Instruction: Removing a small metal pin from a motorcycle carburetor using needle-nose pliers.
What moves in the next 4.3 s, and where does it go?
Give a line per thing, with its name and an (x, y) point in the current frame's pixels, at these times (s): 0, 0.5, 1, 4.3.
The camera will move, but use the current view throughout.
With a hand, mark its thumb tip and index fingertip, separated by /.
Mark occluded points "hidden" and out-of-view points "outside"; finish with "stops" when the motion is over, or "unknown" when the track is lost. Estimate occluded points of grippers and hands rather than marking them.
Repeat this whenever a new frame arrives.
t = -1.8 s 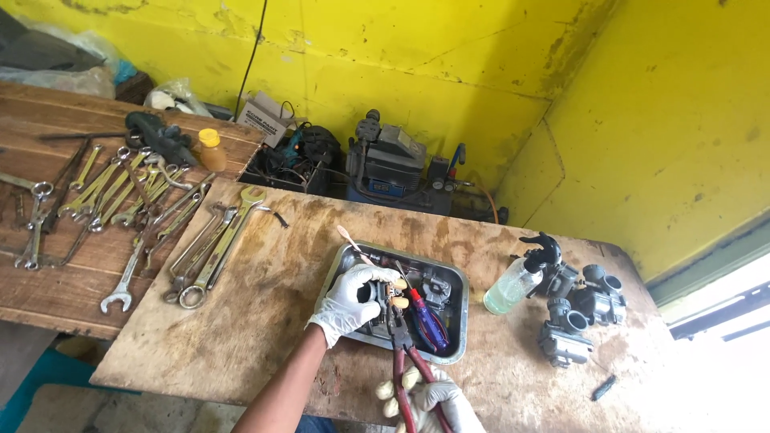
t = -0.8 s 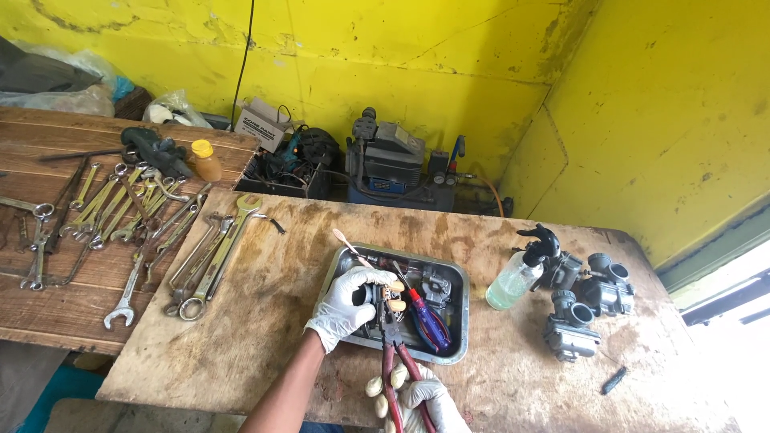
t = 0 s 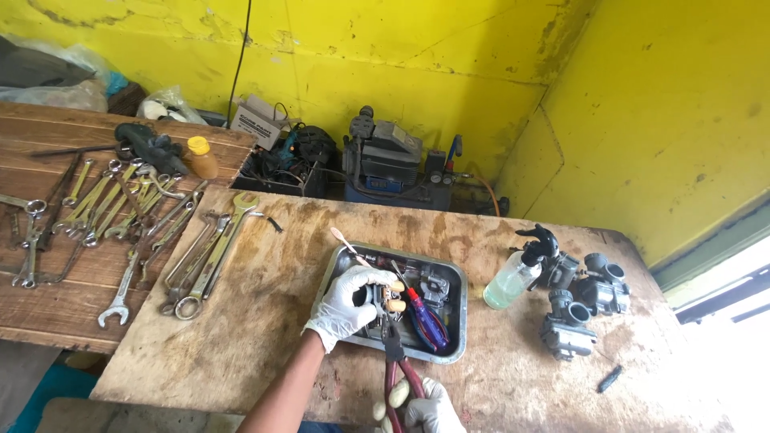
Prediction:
carburetor with tan floats: (380, 297) (379, 297) (378, 296) (303, 395)
red-handled pliers: (398, 369) (394, 355) (392, 354) hidden
left hand: (370, 307)/(396, 285) (365, 307)/(393, 282) (375, 311)/(393, 282) (320, 414)/(300, 361)
right hand: (407, 428)/(399, 401) (402, 409)/(395, 384) (395, 407)/(389, 384) unknown

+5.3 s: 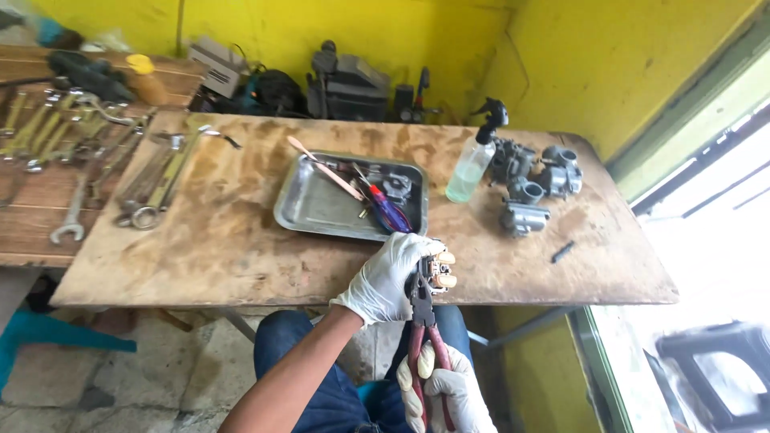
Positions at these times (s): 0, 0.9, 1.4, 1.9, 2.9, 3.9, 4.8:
carburetor with tan floats: (432, 274) (455, 248) (435, 225) (405, 183) (401, 163) (399, 154) (392, 144)
red-handled pliers: (425, 332) (472, 350) (458, 312) (443, 274) (416, 217) (407, 211) (415, 235)
metal tray with tools and parts: (353, 197) (353, 197) (331, 184) (295, 167) (286, 168) (279, 160) (279, 160)
left hand: (424, 303)/(440, 251) (454, 266)/(468, 225) (427, 248)/(448, 203) (401, 203)/(410, 162) (407, 183)/(405, 139) (400, 171)/(404, 149) (397, 163)/(404, 143)
right hand: (424, 395)/(430, 373) (468, 371)/(467, 347) unknown

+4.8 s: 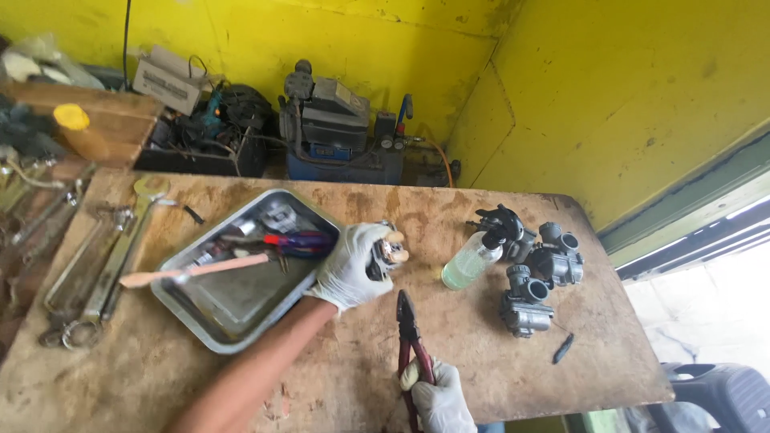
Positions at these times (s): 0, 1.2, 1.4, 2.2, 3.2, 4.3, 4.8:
carburetor with tan floats: (386, 253) (384, 272) (385, 270) (386, 277) (392, 286) (397, 289) (398, 291)
red-handled pliers: (410, 344) (391, 329) (392, 328) (389, 340) (394, 337) (398, 342) (396, 348)
left hand: (392, 277)/(401, 253) (378, 289)/(374, 283) (384, 284)/(389, 268) (387, 293)/(385, 281) (392, 295)/(385, 296) (392, 306)/(383, 304) (390, 308)/(385, 304)
right hand: (417, 397)/(409, 388) (400, 385)/(398, 360) (402, 386)/(396, 362) (396, 399)/(390, 374) (399, 388)/(390, 379) (408, 398)/(401, 374) (396, 404)/(400, 380)

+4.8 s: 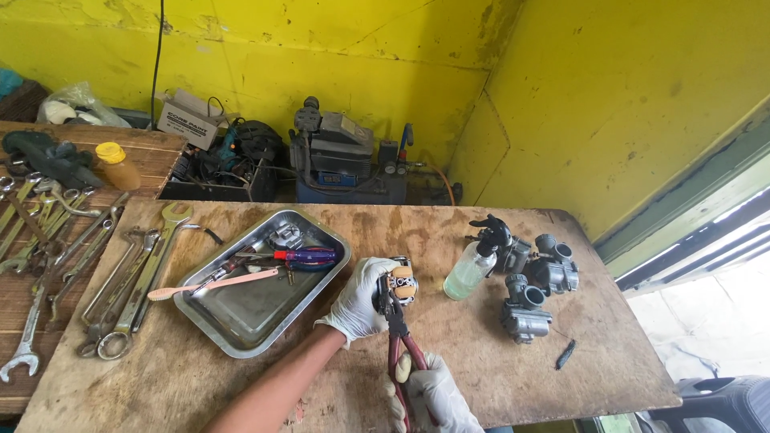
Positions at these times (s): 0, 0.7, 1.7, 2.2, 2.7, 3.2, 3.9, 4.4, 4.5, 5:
carburetor with tan floats: (397, 285) (390, 281) (374, 275) (380, 280) (378, 277) stops
red-handled pliers: (399, 344) (406, 353) (419, 357) stops
left hand: (390, 301)/(385, 296) (386, 293)/(388, 260) (384, 295)/(370, 255) (381, 298)/(387, 260) (385, 294)/(390, 268) (381, 296)/(388, 271) (377, 296)/(387, 271) stops
right hand: (401, 394)/(404, 372) (415, 403)/(399, 389) (386, 311)/(410, 263) (376, 306)/(380, 257) (387, 306)/(380, 267) (383, 307)/(386, 263) stops

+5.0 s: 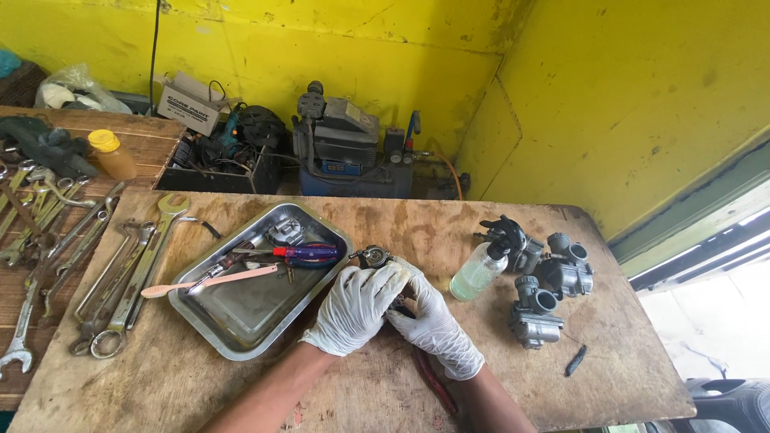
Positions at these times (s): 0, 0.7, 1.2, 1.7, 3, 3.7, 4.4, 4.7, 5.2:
carburetor with tan floats: (383, 277) (387, 286) (388, 284) (388, 286) stops
left hand: (377, 301)/(398, 278) (381, 299)/(394, 269) (386, 305)/(386, 258) (384, 309)/(394, 268) (386, 312)/(391, 261) stops
right hand: (387, 309)/(386, 265) (388, 310)/(388, 267) (384, 314)/(398, 263) (396, 306)/(403, 270) (396, 304)/(401, 275) (399, 303)/(394, 279) (396, 296)/(405, 259) stops

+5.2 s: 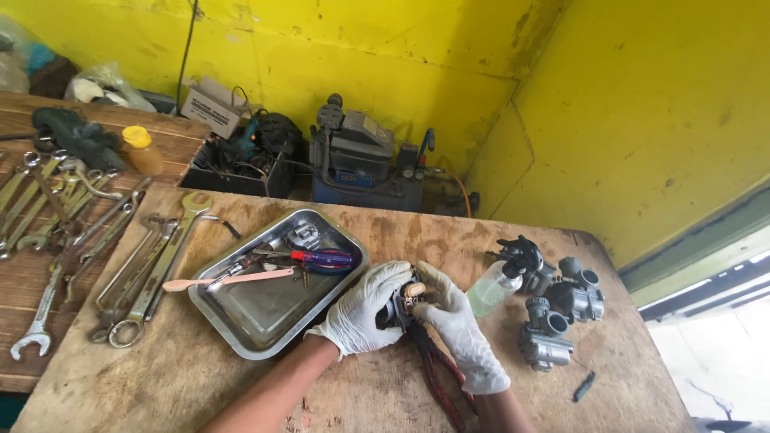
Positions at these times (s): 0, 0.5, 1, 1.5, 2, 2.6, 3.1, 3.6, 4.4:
red-handled pliers: (430, 356) (430, 356) (430, 356) (430, 356) (430, 356) (430, 356) (430, 356) (430, 356) (462, 361)
right hand: (414, 309)/(417, 266) (444, 328)/(441, 281) (439, 321)/(427, 290) (418, 313)/(419, 287) (423, 310)/(420, 286) (418, 307)/(416, 285) (423, 314)/(418, 300) (428, 341)/(437, 312) (473, 394)/(469, 385)

